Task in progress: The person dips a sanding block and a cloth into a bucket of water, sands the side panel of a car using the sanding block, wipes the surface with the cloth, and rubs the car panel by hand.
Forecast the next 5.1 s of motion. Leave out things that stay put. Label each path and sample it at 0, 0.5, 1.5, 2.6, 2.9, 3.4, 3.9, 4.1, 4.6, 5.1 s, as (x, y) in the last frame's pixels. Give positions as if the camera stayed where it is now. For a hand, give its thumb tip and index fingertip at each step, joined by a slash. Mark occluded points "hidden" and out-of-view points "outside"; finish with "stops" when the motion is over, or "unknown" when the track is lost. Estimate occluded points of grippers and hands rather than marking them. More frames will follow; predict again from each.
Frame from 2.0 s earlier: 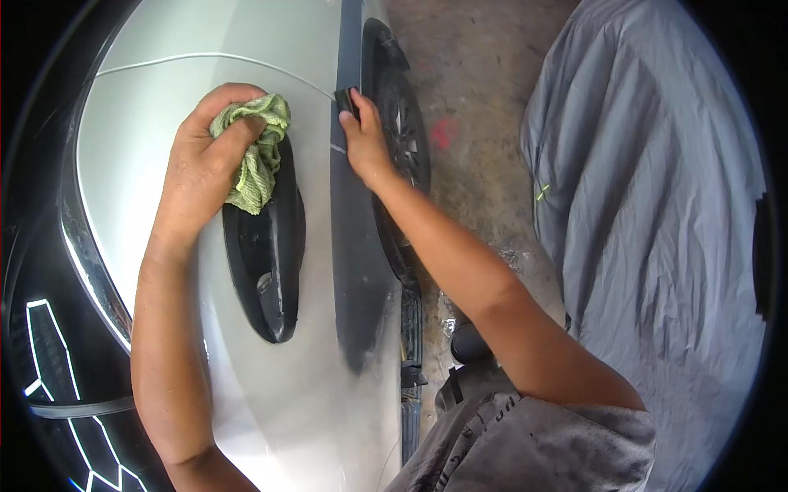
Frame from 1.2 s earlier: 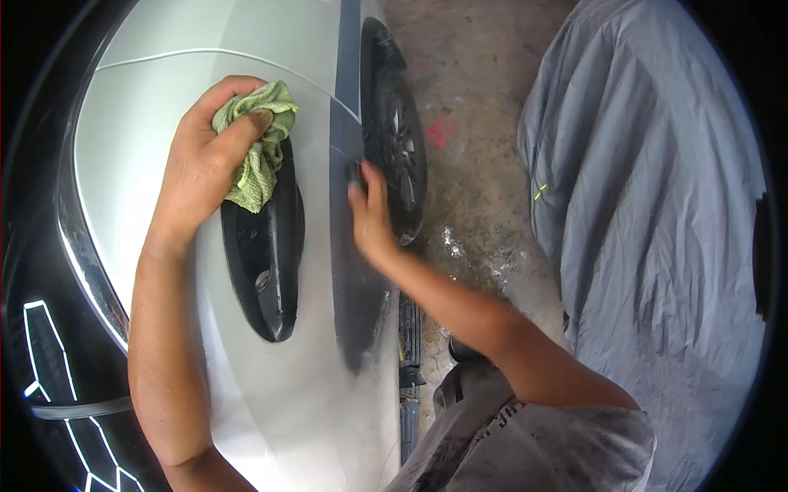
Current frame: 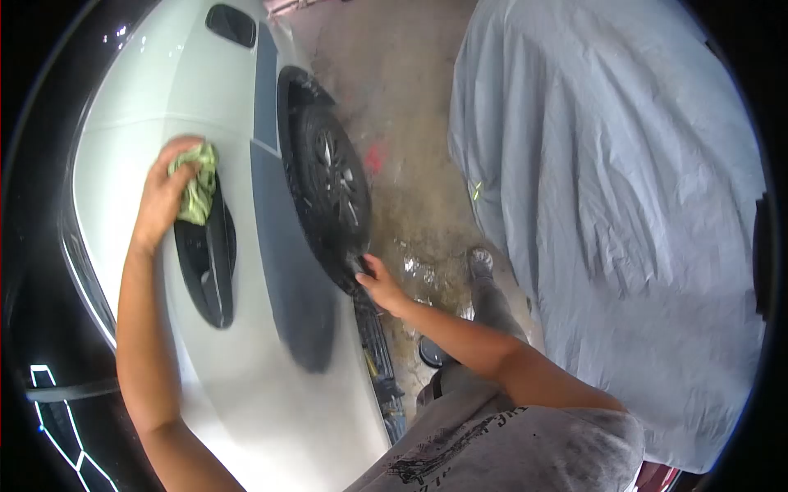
green cloth: (196, 182) (299, 148) (341, 61) (219, 19) (180, 89) (133, 138) (132, 160) (134, 162) (140, 167) (141, 167)
dark sanding block: (359, 264) (447, 150) (318, 37) (241, 45) (304, 224) (292, 229) (282, 214) (292, 253) (271, 200) (287, 238)
left hand: (191, 168)/(198, 147) (260, 131)/(284, 130) (319, 46)/(333, 58) (221, 24)/(214, 46) (293, 206)/(296, 223) (286, 222)/(299, 237) (272, 215)/(291, 226) (284, 251)/(302, 259) (265, 200)/(281, 215) (276, 237)/(293, 249)
right hand: (356, 273)/(363, 254) (437, 144)/(437, 136) (326, 32)/(311, 17) (241, 36)/(234, 63) (181, 75)/(147, 116) (118, 133)/(122, 142) (124, 147)/(119, 143) (124, 148)/(120, 143) (133, 152)/(125, 151) (134, 154)/(126, 156)

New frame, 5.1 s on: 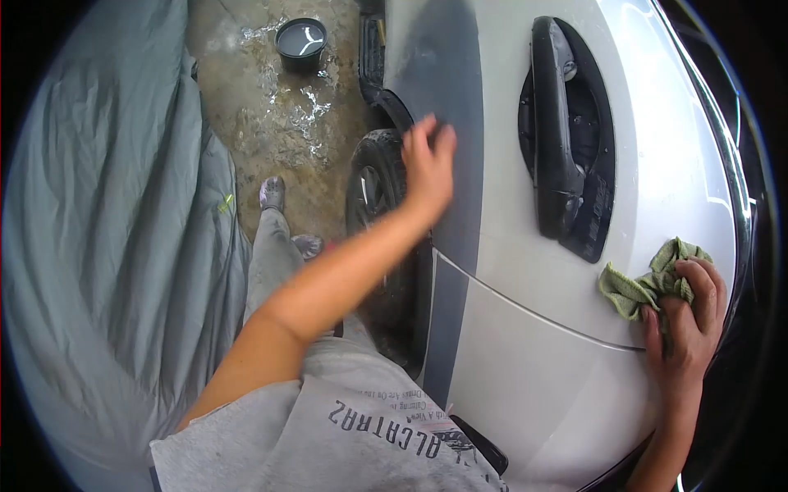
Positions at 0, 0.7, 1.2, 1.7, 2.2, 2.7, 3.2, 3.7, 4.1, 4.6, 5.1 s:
green cloth: (653, 283) (652, 281) (657, 281) (672, 274) stops
dark sanding block: (437, 134) (461, 192) (462, 95) (431, 112) (436, 169) (439, 200) (422, 124) (429, 96) (448, 100) (459, 133) (459, 162)
left hand: (452, 135)/(431, 121) (477, 199)/(456, 168) (476, 96)/(451, 83) (440, 114)/(422, 109) (446, 175)/(423, 160) (449, 202)/(426, 183) (429, 123)/(413, 123) (439, 104)/(420, 95) (460, 116)/(435, 99) (473, 145)/(451, 119) (470, 178)/(450, 142)
right hand: (658, 308)/(676, 307) (653, 310)/(675, 307) (648, 311)/(677, 308) (670, 318)/(674, 305) (674, 317)/(677, 298) (673, 319)/(677, 297) (673, 321)/(677, 298) (666, 318)/(679, 300) (659, 323)/(673, 317) (657, 319)/(675, 317) (655, 317)/(676, 313)

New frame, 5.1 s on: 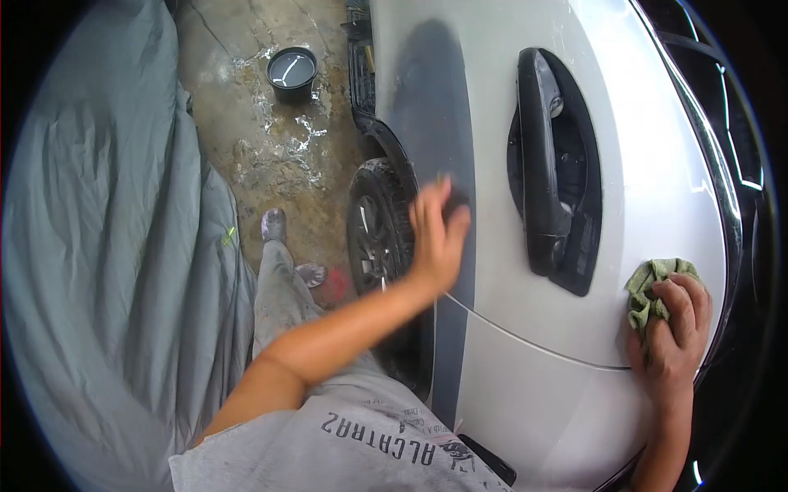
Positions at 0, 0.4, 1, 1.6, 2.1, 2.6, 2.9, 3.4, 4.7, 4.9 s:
green cloth: (655, 288) (660, 288) (746, 190) (718, 262) (717, 253) (713, 257) (715, 254) stops
dark sanding block: (453, 200) (439, 99) (458, 172) (441, 64) (440, 15) (435, 5) (437, 100) (408, 105) (401, 102) (422, 169)
left hand: (464, 215)/(444, 182) (454, 109)/(432, 90) (469, 179)/(445, 152) (453, 62)/(432, 51) (448, 14)/(428, 9) (440, 5)/(427, 6) (445, 102)/(428, 88) (411, 103)/(400, 105) (404, 103)/(396, 108) (431, 171)/(413, 161)
right hand: (641, 332)/(659, 328) (647, 331)/(661, 313) (693, 163)/(689, 154) (705, 309)/(723, 273) (703, 307)/(720, 267) (702, 313)/(716, 271) (708, 304)/(720, 261) (708, 302)/(718, 264) stops

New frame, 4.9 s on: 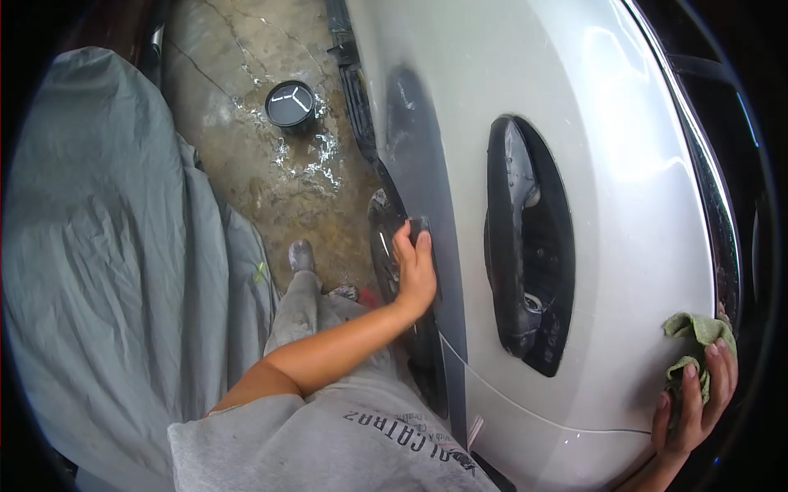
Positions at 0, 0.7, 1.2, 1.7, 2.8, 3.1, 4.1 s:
green cloth: (696, 346) (696, 339) (701, 335) (693, 347) (689, 349) (689, 345) (700, 376)
dark sanding block: (417, 230) (409, 193) (434, 280) (447, 321) (420, 161) (442, 281) (415, 232)
left hand: (424, 235)/(409, 220) (413, 200)/(403, 190) (443, 291)/(425, 263) (455, 332)/(440, 305) (435, 180)/(417, 154) (452, 293)/(431, 260) (419, 217)/(403, 198)
right hand: (679, 395)/(695, 364) (698, 373)/(706, 344) (699, 361)/(706, 334) (693, 369)/(699, 345) (689, 378)/(692, 355) (691, 377)/(694, 354) (676, 394)/(693, 394)

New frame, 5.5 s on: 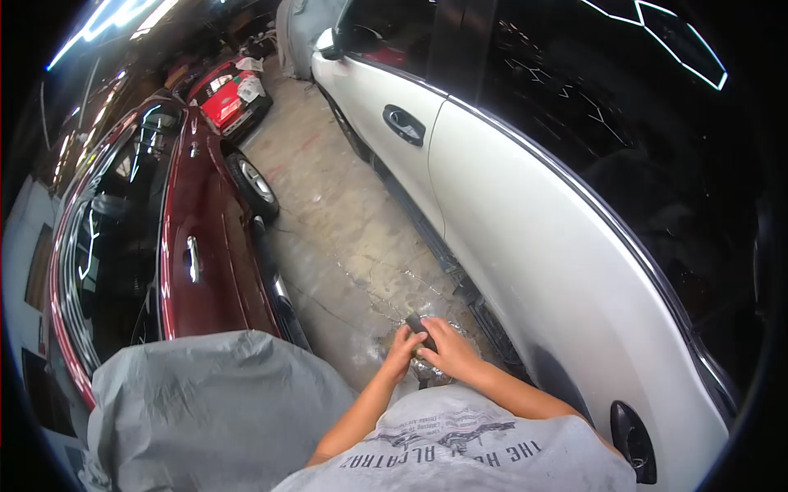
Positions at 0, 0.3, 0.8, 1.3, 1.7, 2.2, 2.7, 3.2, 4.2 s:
green cloth: (425, 365) (452, 300) (437, 336) (480, 379) (624, 327) (623, 332) (616, 334) (642, 399) (627, 404)
dark sanding block: (421, 333) (459, 309) (464, 329) (474, 420) (465, 452) (454, 457) (404, 467) (478, 426) (593, 430)
left hand: (424, 334)/(423, 324) (451, 302)/(454, 302) (459, 327)/(451, 332) (482, 379)/(487, 364) (606, 324)/(633, 335) (610, 331)/(637, 338) (583, 338)/(633, 348) (633, 383)/(640, 400) (631, 403)/(628, 414)
right hand: (423, 349)/(425, 320) (472, 313)/(474, 290) (448, 339)/(479, 324) (460, 419)/(482, 429) (455, 451)/(472, 458) (448, 456)/(456, 458) (406, 466)/(401, 466) (476, 423)/(484, 425) (590, 422)/(592, 438)

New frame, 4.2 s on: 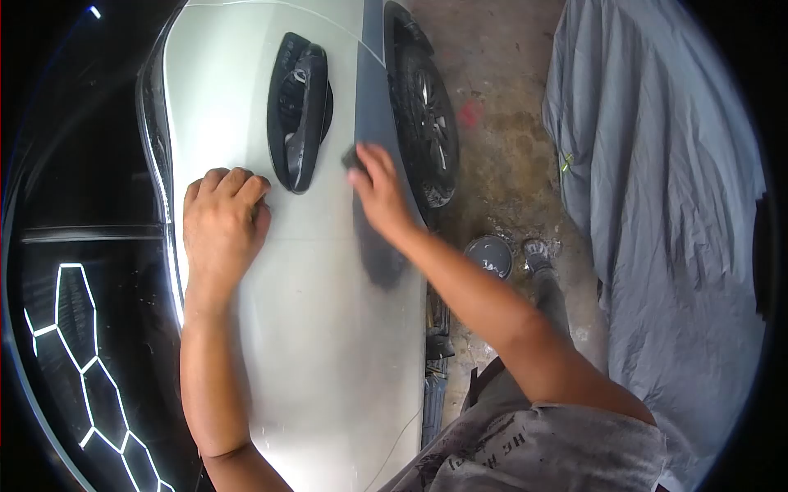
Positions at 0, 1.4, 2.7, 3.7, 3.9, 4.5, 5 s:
dark sanding block: (353, 160) (360, 125) (360, 216) (358, 191) (358, 108) (357, 99) (500, 184)
left hand: (254, 202)/(259, 191) (263, 197)/(267, 185) (263, 197)/(269, 185) (262, 198)/(268, 182) (262, 200)/(268, 184) (265, 204)/(270, 184) (540, 481)/(542, 400)
right hand: (352, 175)/(360, 149) (360, 144)/(365, 120) (360, 220)/(365, 189) (358, 200)/(363, 169) (356, 129)/(362, 105) (356, 106)/(363, 85) (498, 191)/(495, 172)

